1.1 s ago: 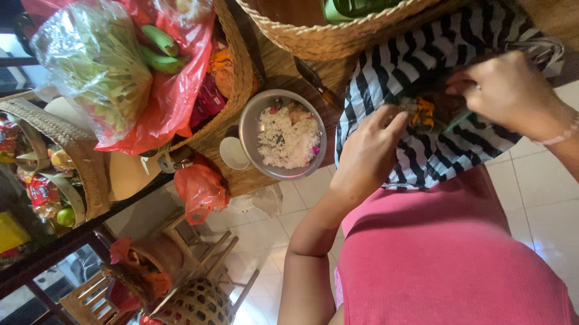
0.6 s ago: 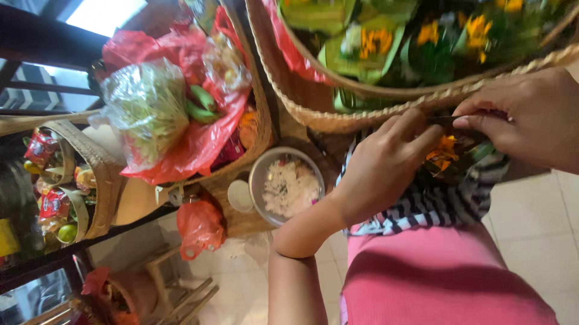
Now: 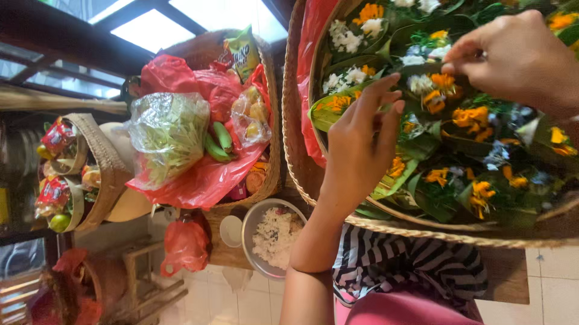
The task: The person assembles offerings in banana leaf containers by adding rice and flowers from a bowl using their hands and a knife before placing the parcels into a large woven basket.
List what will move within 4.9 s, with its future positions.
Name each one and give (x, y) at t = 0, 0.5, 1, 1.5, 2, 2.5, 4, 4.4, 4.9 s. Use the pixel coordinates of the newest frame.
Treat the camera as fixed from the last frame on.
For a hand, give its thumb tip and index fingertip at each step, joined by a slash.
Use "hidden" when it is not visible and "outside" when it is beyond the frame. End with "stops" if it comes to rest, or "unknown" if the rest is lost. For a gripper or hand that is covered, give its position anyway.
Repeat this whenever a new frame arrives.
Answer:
black and white striped plastic bag: (407, 262) (407, 262) (411, 261) (416, 258) (426, 257) (423, 258) (433, 270) (430, 261) (429, 257)
dark green leaf offering cup with flowers: (431, 88) (418, 100) hidden hidden hidden hidden hidden hidden hidden
stack of banana leaf flower offerings: hidden hidden hidden hidden hidden hidden (465, 310) (458, 297) (447, 302)
left hand: (399, 104)/(393, 79) (401, 243)/(402, 233) (356, 266)/(377, 236) (372, 289)/(393, 262) (427, 269)/(431, 272) (448, 281)/(456, 284) (485, 319)/(493, 294) (473, 289)/(491, 270) (461, 273)/(473, 247)
right hand: (449, 66)/(452, 55) (447, 113)/(456, 111) (439, 283)/(441, 273) (436, 280)/(443, 278) (454, 272)/(488, 284) (446, 273)/(470, 261) (471, 309)/(479, 289) (472, 301)/(477, 292) (460, 305)/(466, 296)

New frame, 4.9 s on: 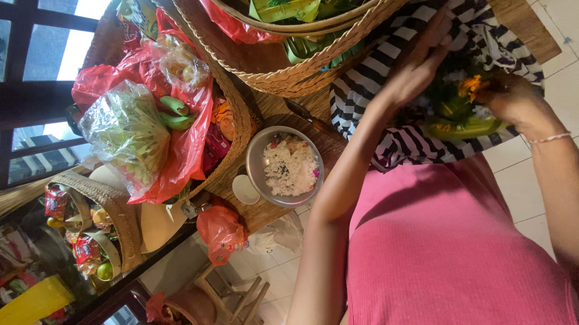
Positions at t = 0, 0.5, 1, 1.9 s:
stack of banana leaf flower offerings: (461, 102) (462, 108) (382, 22) outside
left hand: (448, 41)/(447, 5) (402, 90)/(426, 67) (284, 38)/(337, 16) outside
right hand: (475, 94)/(478, 83) (491, 96)/(473, 84) outside outside

